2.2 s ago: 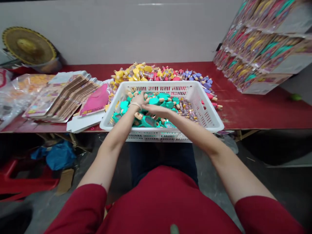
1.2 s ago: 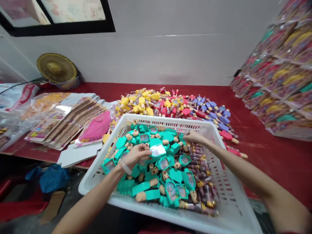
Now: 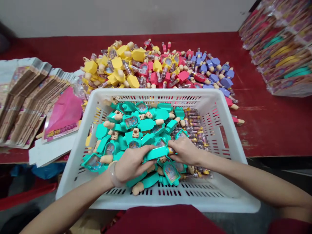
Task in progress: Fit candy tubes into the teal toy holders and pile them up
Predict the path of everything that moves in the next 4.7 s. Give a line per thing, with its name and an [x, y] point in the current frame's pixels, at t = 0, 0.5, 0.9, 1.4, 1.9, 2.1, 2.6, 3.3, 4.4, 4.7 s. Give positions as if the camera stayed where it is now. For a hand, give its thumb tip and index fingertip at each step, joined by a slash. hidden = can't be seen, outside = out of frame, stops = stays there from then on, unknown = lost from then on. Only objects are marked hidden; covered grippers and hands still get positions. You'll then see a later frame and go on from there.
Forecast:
teal toy holder: [157, 153] [158, 164] [158, 165] [159, 165] [160, 161] [158, 159] [159, 166] [156, 161] [127, 88] [103, 43]
candy tube with yellow cap: [172, 151] [171, 158] [172, 159] [173, 160] [174, 161] [172, 153] [172, 160] [171, 155] [143, 75] [109, 30]
left hand: [154, 161]/[156, 150] [159, 161]/[159, 162] [159, 161]/[158, 168] [160, 163]/[160, 161] [159, 169]/[161, 155] [159, 158]/[158, 156] [162, 174]/[162, 161] [158, 167]/[158, 161] [127, 96]/[122, 84] [109, 55]/[103, 48]
right hand: [170, 152]/[171, 149] [171, 151]/[174, 155] [171, 153]/[175, 158] [171, 151]/[175, 158] [173, 158]/[173, 158] [172, 147]/[172, 149] [169, 152]/[172, 155] [171, 149]/[171, 150] [216, 103]/[228, 97] [210, 100]/[212, 103]

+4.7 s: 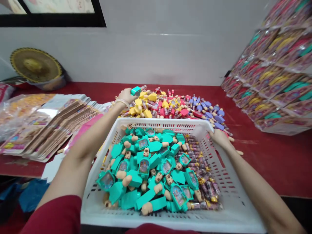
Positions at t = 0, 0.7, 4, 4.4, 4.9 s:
teal toy holder: [136, 91] [157, 114] stops
candy tube with yellow cap: hidden hidden [180, 142] [185, 142] [186, 150]
left hand: [140, 98]/[137, 94] [186, 153]/[188, 143] [143, 159]/[142, 153] [173, 161]/[174, 151] [180, 148]/[177, 149]
right hand: [208, 130]/[211, 133] [191, 138]/[193, 137] [182, 149]/[181, 145] [185, 146]/[185, 143] [185, 147]/[183, 147]

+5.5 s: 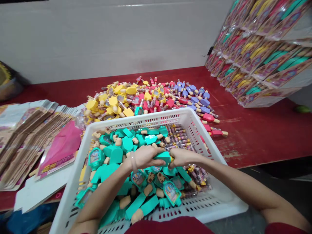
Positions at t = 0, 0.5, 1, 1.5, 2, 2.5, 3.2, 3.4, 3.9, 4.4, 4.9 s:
teal toy holder: [162, 157] [161, 145] [161, 140] [154, 139] [151, 138] [151, 140] [156, 140] [145, 124] [125, 107] stops
teal toy holder: hidden hidden hidden hidden hidden hidden hidden hidden hidden [152, 130] [139, 127]
candy tube with yellow cap: [173, 158] [173, 149] [173, 142] [168, 142] [165, 140] [165, 143] [165, 144] hidden hidden hidden hidden
left hand: [164, 163]/[165, 154] [159, 146]/[158, 146] [159, 144]/[156, 136] [152, 146]/[152, 135] [148, 142]/[149, 136] [150, 146]/[149, 139] [152, 145]/[153, 138] [143, 128]/[141, 129] [157, 140]/[156, 136] [153, 134]/[150, 128] [130, 121]/[136, 120]
right hand: [170, 169]/[172, 168] [172, 140]/[172, 141] [170, 145]/[169, 141] [167, 141]/[163, 140] [165, 142]/[164, 140] [163, 144]/[163, 144] [162, 140]/[165, 149] [174, 123]/[171, 127] [172, 140]/[173, 140] [172, 132]/[174, 129] [155, 137]/[155, 134]

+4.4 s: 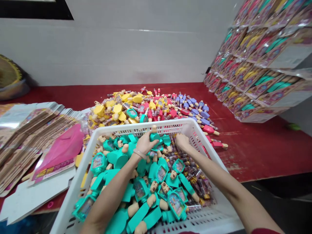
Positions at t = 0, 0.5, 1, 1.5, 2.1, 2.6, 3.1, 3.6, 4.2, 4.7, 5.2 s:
teal toy holder: [155, 137] [145, 133] [147, 138] [144, 137] [142, 140] [140, 143] [139, 134] [154, 116] stops
teal toy holder: hidden hidden hidden hidden hidden hidden hidden hidden hidden [155, 140] [155, 148]
candy tube with yellow cap: hidden [160, 142] [150, 144] [152, 148] [149, 145] [145, 149] [141, 140] hidden hidden hidden hidden
left hand: [158, 141]/[154, 135] [139, 127]/[144, 126] [138, 127]/[141, 130] [135, 127]/[136, 126] [133, 124]/[135, 130] [132, 126]/[132, 132] [131, 123]/[134, 124] [146, 149]/[151, 147] [148, 160]/[148, 150] [151, 130]/[154, 131] [152, 137]/[153, 138]
right hand: [174, 141]/[176, 138] [160, 144]/[160, 141] [148, 148]/[148, 140] [147, 142]/[151, 149] [146, 148]/[146, 149] [135, 157]/[144, 157] [137, 144]/[144, 146] [173, 136]/[175, 137] [175, 139]/[177, 137] [164, 150]/[162, 144] [161, 153]/[161, 152]

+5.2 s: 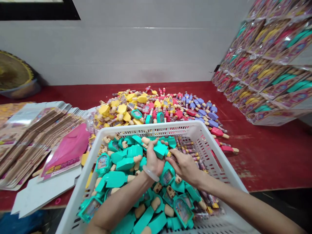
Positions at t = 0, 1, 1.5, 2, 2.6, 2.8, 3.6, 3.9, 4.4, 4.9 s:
teal toy holder: [160, 150] [162, 148] [174, 108] stops
teal toy holder: hidden hidden hidden hidden [156, 148] [157, 150] [171, 159] [154, 159] [154, 172] [156, 179]
candy tube with yellow cap: hidden hidden hidden hidden [171, 153] [171, 156] [184, 160] [195, 155] [190, 153] [173, 172]
left hand: [158, 140]/[159, 141] [156, 137]/[160, 139] [177, 164]/[167, 158] [169, 155]/[160, 152] [150, 135]/[149, 136] [150, 134]/[149, 138] [163, 147]/[158, 143] [145, 149]/[149, 167] [151, 190]/[159, 178] [160, 190]/[156, 178]
right hand: [168, 157]/[168, 155] [170, 154]/[168, 165] [175, 135]/[178, 136] [182, 142]/[184, 140] [169, 157]/[167, 149] [169, 160]/[166, 152] [179, 166]/[178, 158] [191, 165]/[191, 165] [187, 161]/[190, 164] [174, 174]/[174, 175]

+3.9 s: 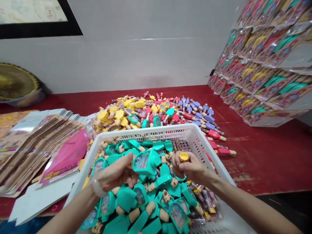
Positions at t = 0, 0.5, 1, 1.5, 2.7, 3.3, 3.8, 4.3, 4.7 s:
teal toy holder: [145, 162] [145, 175] [148, 183] [152, 189] [161, 213] [154, 201] [151, 192] [151, 193] [158, 192]
candy tube with yellow cap: [184, 157] [179, 155] [166, 175] [168, 183] [166, 183] [167, 182] [168, 186] [168, 189] [169, 192]
left hand: [136, 153]/[141, 170] [140, 193]/[150, 181] [151, 193]/[149, 181] [156, 196]/[156, 181] [164, 231]/[165, 182] [157, 214]/[159, 184] [156, 192]/[155, 192] [157, 193]/[156, 203] [157, 198]/[158, 185]
right hand: [179, 167]/[181, 167] [176, 163]/[179, 166] [167, 177]/[166, 178] [167, 178]/[168, 183] [160, 179]/[168, 185] [161, 178]/[168, 185] [165, 175]/[168, 183] [167, 184]/[169, 189] [169, 203]/[172, 199]

